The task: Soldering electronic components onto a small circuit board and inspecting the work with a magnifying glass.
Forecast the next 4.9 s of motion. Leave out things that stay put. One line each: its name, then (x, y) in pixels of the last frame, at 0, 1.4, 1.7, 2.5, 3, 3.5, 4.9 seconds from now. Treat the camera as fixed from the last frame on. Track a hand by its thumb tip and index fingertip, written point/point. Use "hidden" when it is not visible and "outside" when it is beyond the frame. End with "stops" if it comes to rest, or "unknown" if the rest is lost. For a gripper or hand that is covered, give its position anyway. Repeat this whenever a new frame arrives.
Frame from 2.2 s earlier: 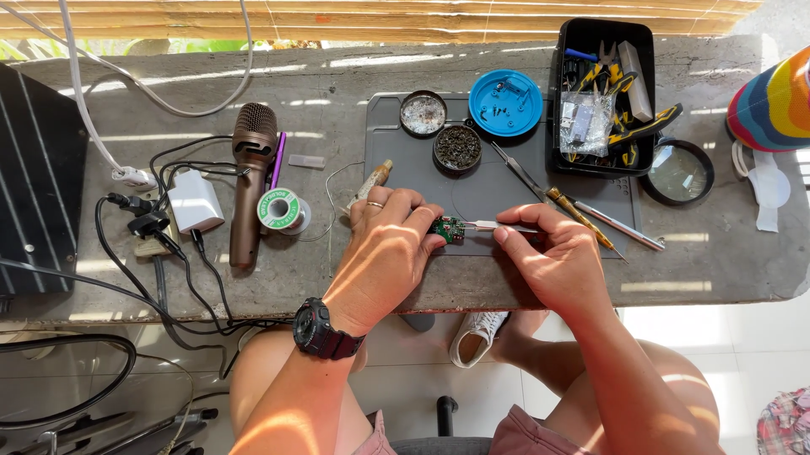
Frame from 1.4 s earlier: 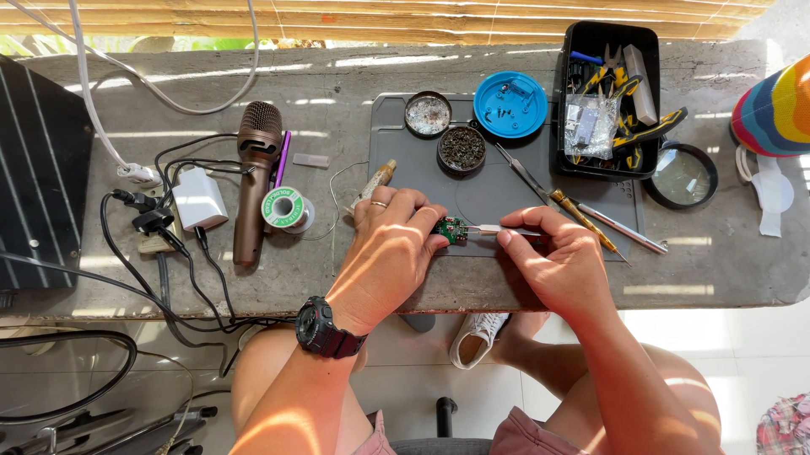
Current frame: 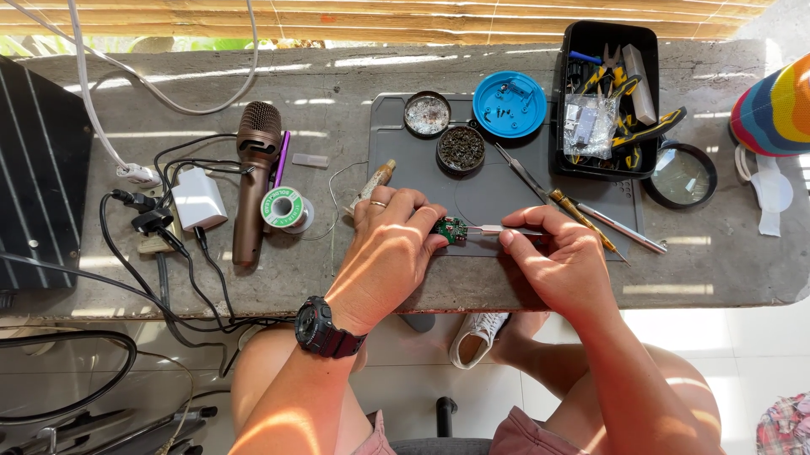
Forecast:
metal tweezers: (501, 231) (497, 198) (501, 207) hidden hidden (510, 217) (510, 217)
black and white soldering iron: hidden hidden outside outside outside (591, 183) (605, 213)
left hand: (444, 237)/(440, 218) (461, 243)/(458, 216) (398, 215)/(400, 203) (220, 250)/(240, 269) (291, 428)/(327, 380) (507, 298)/(485, 315) (364, 186)/(378, 176)
right hand: (507, 234)/(507, 221) (506, 212)/(509, 203) (503, 206)/(505, 199) outside outside (549, 167)/(546, 161) (622, 196)/(600, 203)

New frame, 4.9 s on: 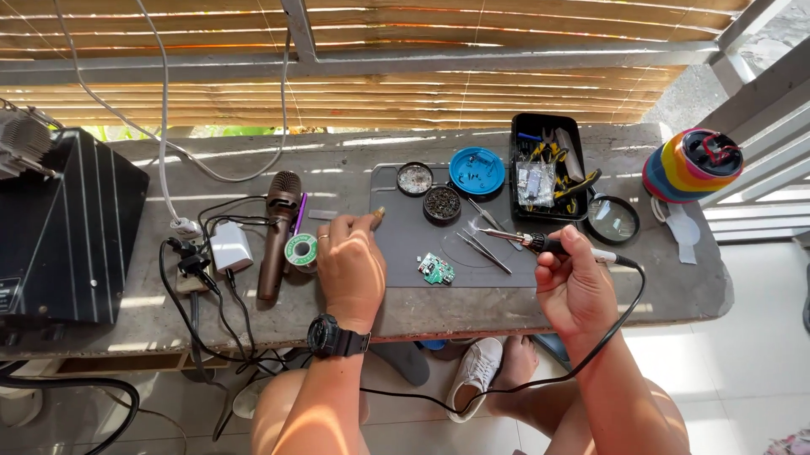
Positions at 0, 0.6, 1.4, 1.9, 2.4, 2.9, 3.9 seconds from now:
black and white soldering iron: (557, 245) (543, 311) (520, 296) (516, 295) (540, 300) (540, 316) (547, 318)
solder wire spool with green label: (302, 250) (302, 250) (302, 250) (302, 253) (302, 256) (325, 260) (325, 260)
left hand: (364, 231)/(375, 222) (436, 288)/(426, 245) (364, 220)/(353, 233) (375, 217)/(352, 203) (375, 247)/(389, 239) (440, 279)/(442, 280) (432, 275)/(444, 275)
right hand: (569, 232)/(553, 239) (545, 312)/(544, 304) (524, 293)/(520, 283) (516, 291)/(515, 283) (542, 294)/(537, 289) (547, 314)/(546, 313) (535, 327)/(545, 317)

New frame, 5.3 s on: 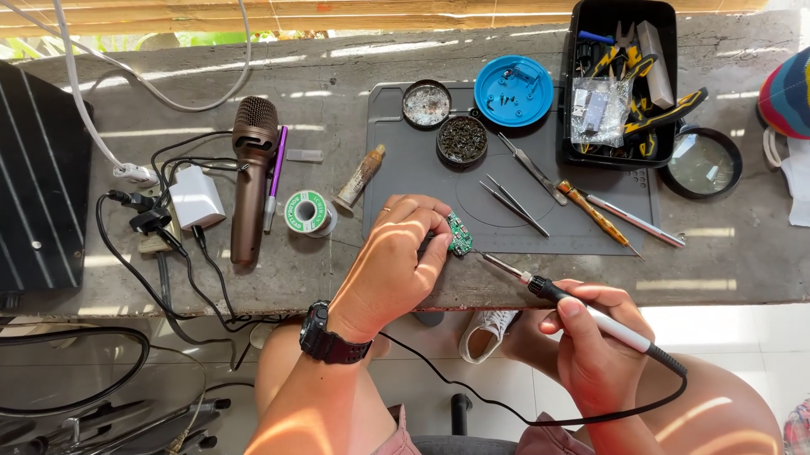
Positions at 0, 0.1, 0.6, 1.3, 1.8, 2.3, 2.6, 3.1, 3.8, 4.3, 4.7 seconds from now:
black and white soldering iron: (564, 300) (563, 300) (562, 297) (558, 295) (560, 295) (557, 300) (554, 303) (545, 309) stops
left hand: (443, 235)/(444, 243) (445, 237)/(446, 245) (447, 236)/(447, 245) (443, 233)/(444, 241) (443, 230)/(443, 237) (438, 215)/(440, 222) (449, 234)/(444, 191) (450, 240)/(446, 203) stops
right hand: (568, 303)/(573, 299) (567, 303)/(571, 299) (564, 298)/(563, 294) (561, 296)/(557, 287) (560, 297)/(557, 288) (556, 307)/(564, 305) (551, 313)/(561, 311) (541, 320)/(548, 309) stops

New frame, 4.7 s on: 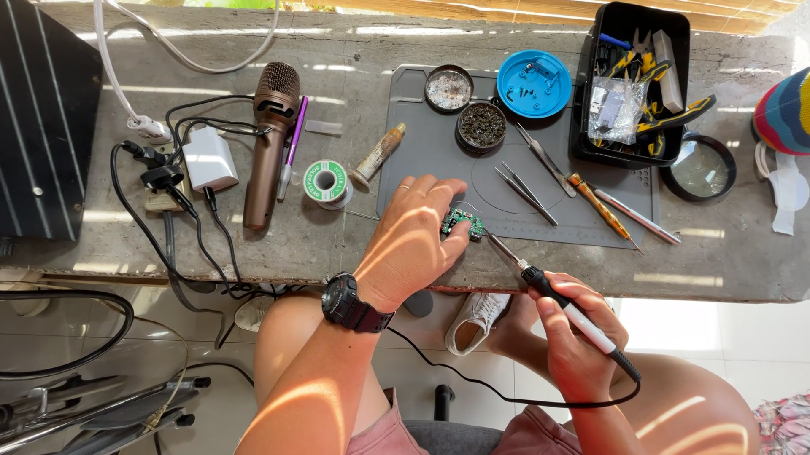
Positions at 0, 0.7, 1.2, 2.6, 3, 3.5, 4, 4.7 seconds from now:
left hand: (464, 225)/(463, 190) (464, 226)/(464, 190) (464, 225)/(463, 190) (464, 225)/(462, 191) (464, 225)/(463, 191) (463, 237)/(467, 196) stops
right hand: (545, 301)/(554, 295) (545, 299)/(554, 293) (545, 299)/(555, 291) (566, 287)/(554, 305) (573, 288)/(550, 300) (560, 301)/(567, 294) (542, 309)/(559, 300) (542, 308)/(558, 297)

